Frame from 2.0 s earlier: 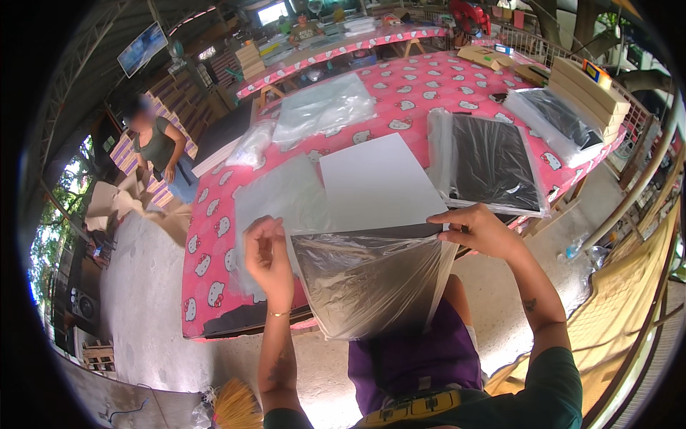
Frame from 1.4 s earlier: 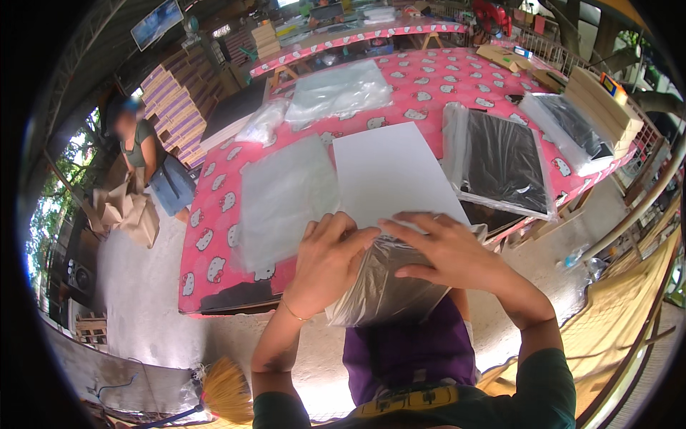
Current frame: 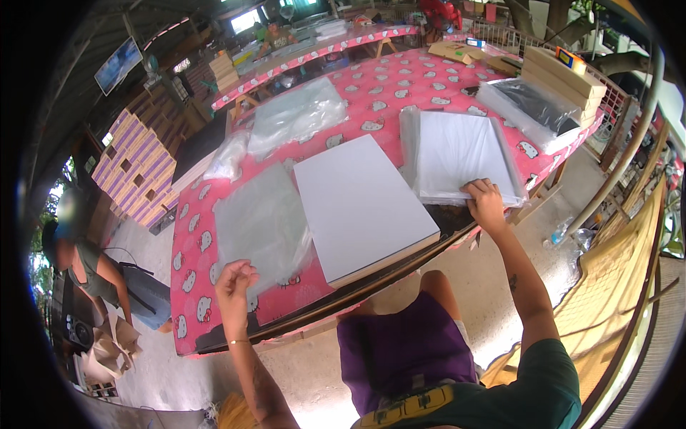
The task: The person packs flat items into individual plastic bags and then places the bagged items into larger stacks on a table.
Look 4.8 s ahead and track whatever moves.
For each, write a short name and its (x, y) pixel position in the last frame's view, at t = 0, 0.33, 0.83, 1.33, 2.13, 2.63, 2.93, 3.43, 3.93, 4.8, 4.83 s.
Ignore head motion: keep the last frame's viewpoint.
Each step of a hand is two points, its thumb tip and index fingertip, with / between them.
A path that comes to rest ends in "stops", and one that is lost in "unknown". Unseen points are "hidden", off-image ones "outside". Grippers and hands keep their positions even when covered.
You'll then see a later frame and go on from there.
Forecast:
clear plastic bag: (262, 225) (262, 225) (262, 225) (256, 236) (368, 254) (367, 274) (358, 282) (395, 275) (371, 290) (344, 310) (341, 317)
left hand: (246, 270)/(247, 263) (275, 272)/(270, 265) (278, 260)/(274, 254) (276, 255)/(276, 253) (301, 266)/(286, 254) (379, 289)/(369, 269) (298, 280)/(301, 283) (270, 261)/(260, 248) (348, 271)/(346, 266) (302, 322)/(300, 312) (303, 329)/(302, 319)
right hand: (472, 198)/(465, 190) (471, 202)/(467, 192) (386, 259)/(377, 249) (360, 298)/(349, 290) (457, 202)/(437, 199) (400, 265)/(388, 252) (433, 232)/(409, 239) (458, 224)/(448, 214) (391, 255)/(387, 242) (425, 254)/(413, 242) (420, 259)/(407, 252)

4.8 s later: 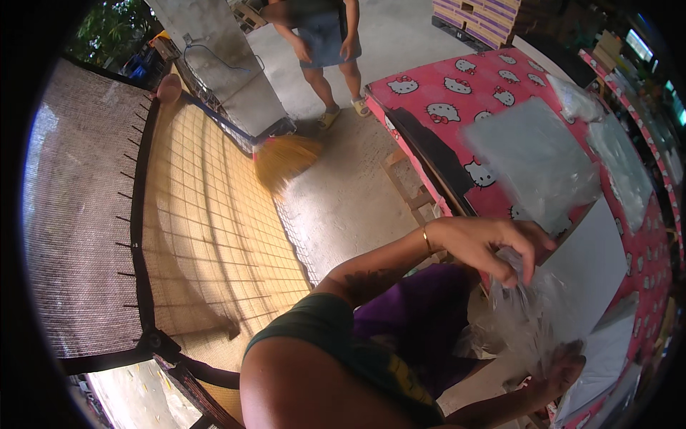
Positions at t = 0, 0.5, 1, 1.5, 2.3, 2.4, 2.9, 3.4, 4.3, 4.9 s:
clear plastic bag: (525, 320) (518, 337) (528, 313) (517, 331) (512, 341) (522, 341) (530, 328) (527, 322) (507, 327) (509, 330)
left hand: (510, 282)/(525, 282) (517, 306)/(530, 296) (518, 285)/(522, 283) (533, 261)/(529, 279) (502, 251)/(503, 263) (504, 248)/(498, 255) (511, 280)/(522, 259) (506, 281)/(512, 263) (493, 285)/(499, 259) (483, 291)/(508, 269)
right hand: (556, 369)/(564, 357) (553, 335)/(563, 325) (551, 350)/(558, 341) (536, 375)/(546, 361) (503, 398)/(499, 392) (518, 399)/(522, 392) (546, 364)/(557, 365) (541, 354)/(553, 357) (510, 353)/(538, 356) (537, 371)/(547, 366)

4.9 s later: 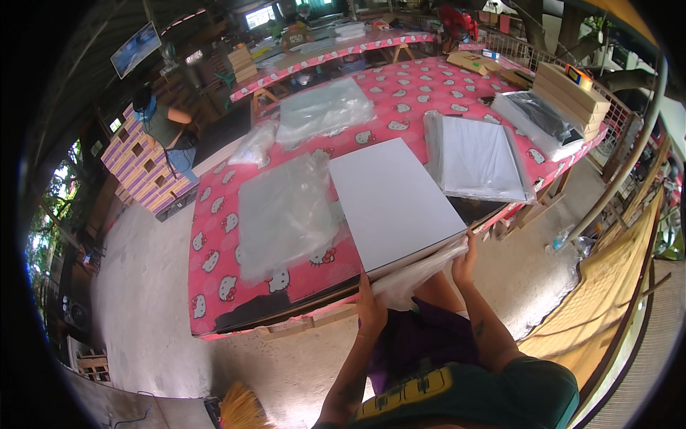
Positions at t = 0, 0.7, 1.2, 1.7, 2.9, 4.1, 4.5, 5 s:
black-and-white flat board: (392, 202) (392, 202) (391, 202) (408, 211) (362, 142) (382, 99) (387, 92) (462, 128)
clear plastic bag: (416, 275) (417, 275) (415, 263) (432, 257) (361, 139) (382, 95) (392, 88) (463, 128)
left hand: (379, 294)/(363, 270) (369, 295)/(356, 280) (368, 288)/(362, 272) (367, 281)/(357, 258) (316, 231)/(320, 228) (331, 230)/(331, 232) (354, 224)/(354, 224) (390, 239)/(394, 240)
right hand: (465, 238)/(463, 226) (468, 239)/(475, 220) (464, 246)/(460, 219) (488, 229)/(476, 212) (452, 175)/(446, 172) (465, 187)/(461, 184) (479, 183)/(451, 174) (501, 179)/(504, 174)

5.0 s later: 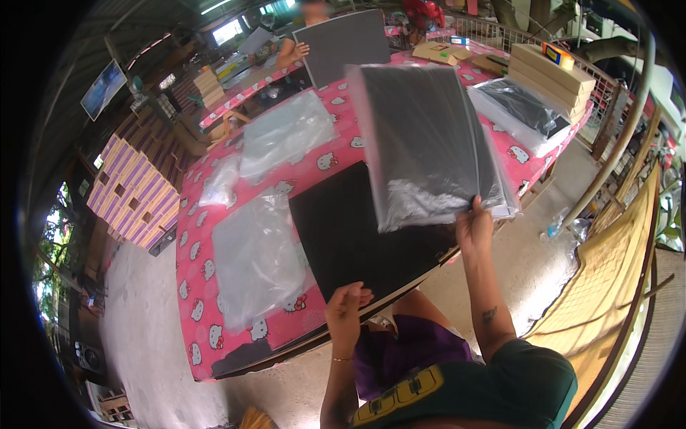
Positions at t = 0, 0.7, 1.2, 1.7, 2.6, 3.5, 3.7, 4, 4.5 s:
black-and-white flat board: (427, 145) (455, 171) (454, 167) (438, 172) stops
clear plastic bag: (427, 147) (454, 173) (452, 169) (435, 173) stops
clear plastic bag: (257, 257) (257, 257) (257, 257) (253, 257) (340, 256) (344, 265) (350, 292) (361, 299) (358, 305)
left hand: (354, 288)/(361, 285) (328, 304)/(335, 301) (278, 294)/(263, 284) (264, 286)/(271, 286) (355, 289)/(343, 280) (351, 300)/(344, 296) (313, 305)/(312, 303) (311, 309)/(304, 305) (338, 306)/(340, 293)
right hand: (479, 196)/(481, 188) (487, 207)/(491, 205) (485, 206)/(487, 213) (457, 218)/(456, 224) (377, 275)/(375, 259) (376, 288)/(373, 280) (388, 286)/(378, 269) (414, 268)/(396, 246) (387, 284)/(373, 279)

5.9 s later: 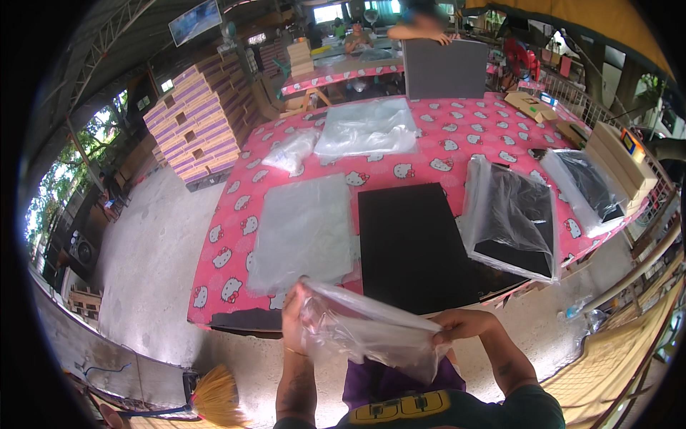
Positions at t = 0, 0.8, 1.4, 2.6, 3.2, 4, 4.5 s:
black-and-white flat board: (414, 247) (414, 247) (411, 249) (431, 219) (407, 257) (400, 308) (401, 315)
clear plastic bag: (370, 331) (399, 313) (420, 325) (413, 245) (407, 303) (399, 332) (405, 330)
left hand: (302, 291)/(321, 282) (333, 308)/(338, 300) (365, 327)/(360, 307) (331, 252)/(336, 237) (327, 277)/(333, 270) (339, 315)/(341, 308) (343, 328)/(341, 319)
right hand: (435, 338)/(427, 338) (474, 313)/(470, 309) (480, 310)/(480, 290) (503, 220)/(494, 210) (478, 267)/(489, 218) (467, 288)/(460, 253) (459, 288)/(452, 263)

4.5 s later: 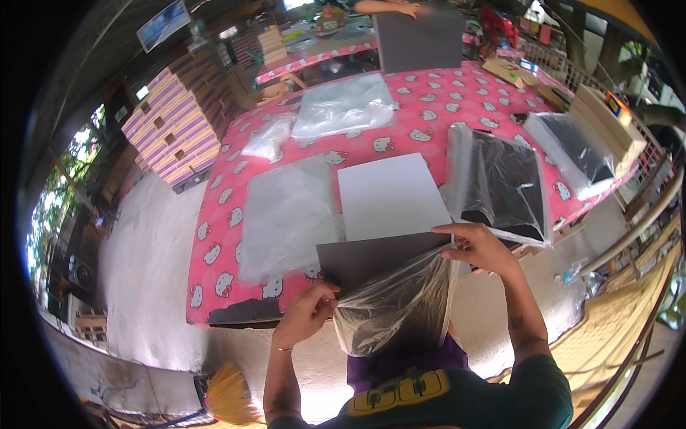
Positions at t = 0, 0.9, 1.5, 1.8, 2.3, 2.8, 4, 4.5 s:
black-and-white flat board: (388, 290) (383, 289) (379, 291) (380, 292) (415, 252) (518, 113) (494, 178) (494, 178)
clear plastic bag: (397, 306) (383, 294) (379, 292) (380, 292) (412, 252) (517, 114) (494, 179) (494, 179)
left hand: (335, 309)/(331, 300) (299, 261)/(295, 255) (307, 249)/(301, 236) (286, 244)/(287, 234) (302, 262)/(292, 249) (300, 263)/(289, 253) (300, 262)/(290, 252) (294, 249)/(289, 245)
right hand: (447, 258)/(437, 232) (440, 251)/(430, 235) (364, 258)/(357, 233) (368, 264)/(361, 246) (451, 203)/(454, 185) (569, 171)/(574, 168) (439, 178)/(466, 190) (379, 285)/(372, 269)

